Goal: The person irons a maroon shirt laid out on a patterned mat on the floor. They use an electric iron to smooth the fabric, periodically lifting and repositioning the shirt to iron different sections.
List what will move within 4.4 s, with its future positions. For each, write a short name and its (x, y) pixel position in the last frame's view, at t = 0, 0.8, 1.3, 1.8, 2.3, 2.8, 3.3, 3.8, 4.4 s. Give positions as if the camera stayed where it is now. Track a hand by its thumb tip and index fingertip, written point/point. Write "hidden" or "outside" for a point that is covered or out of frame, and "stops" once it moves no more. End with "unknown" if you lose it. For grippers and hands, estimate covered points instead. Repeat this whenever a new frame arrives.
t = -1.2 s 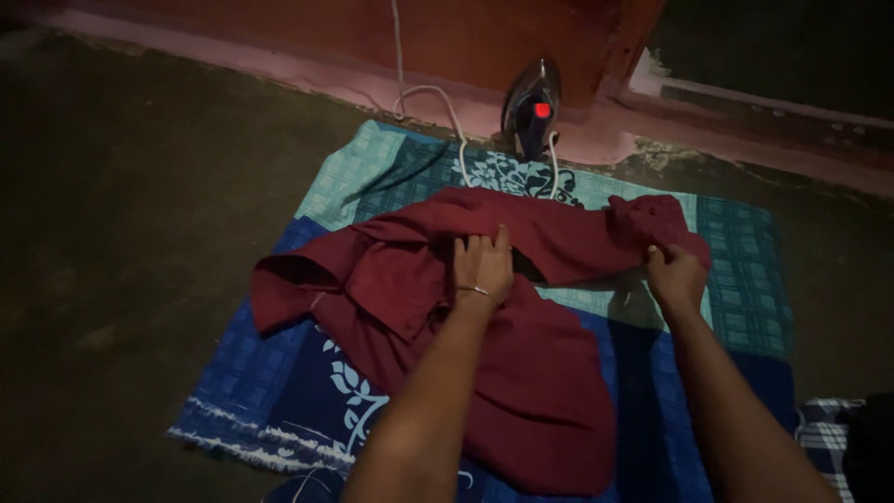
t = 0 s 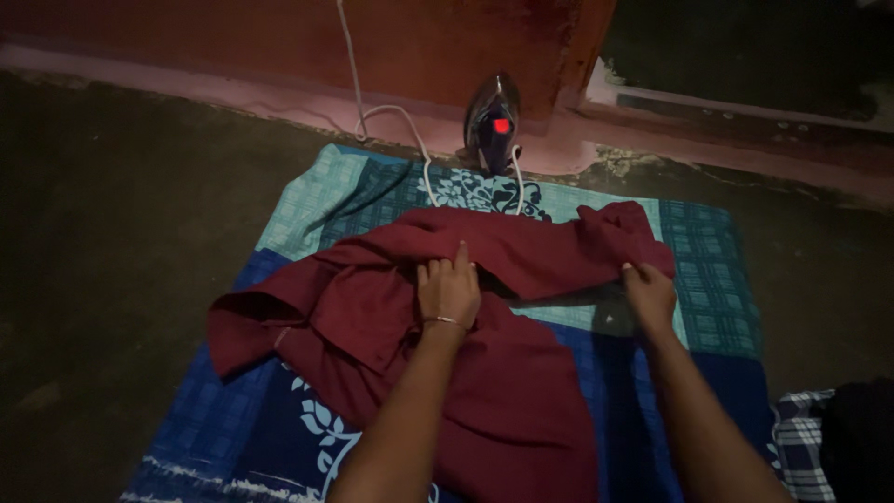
maroon shirt: (440, 321) (437, 322) (443, 324) (445, 325) (457, 305) stops
electric iron: (493, 124) (493, 124) (493, 124) (493, 124) (493, 124) (490, 115) (494, 123) (482, 105) (522, 220)
left hand: (471, 264)/(460, 242) (435, 273)/(435, 267) (437, 288)/(436, 282) (439, 299)/(434, 292) (489, 261)/(480, 241) (478, 284)/(474, 268) (478, 290)/(478, 274) (478, 294)/(473, 277) (448, 307)/(442, 291)
right hand: (627, 263)/(626, 270) (637, 246)/(628, 252) (654, 271)/(645, 269) (685, 287)/(731, 290) (533, 198)/(557, 182) (481, 138)/(504, 124) (491, 145)/(503, 125) (501, 125)/(496, 107) (509, 158)/(517, 180)

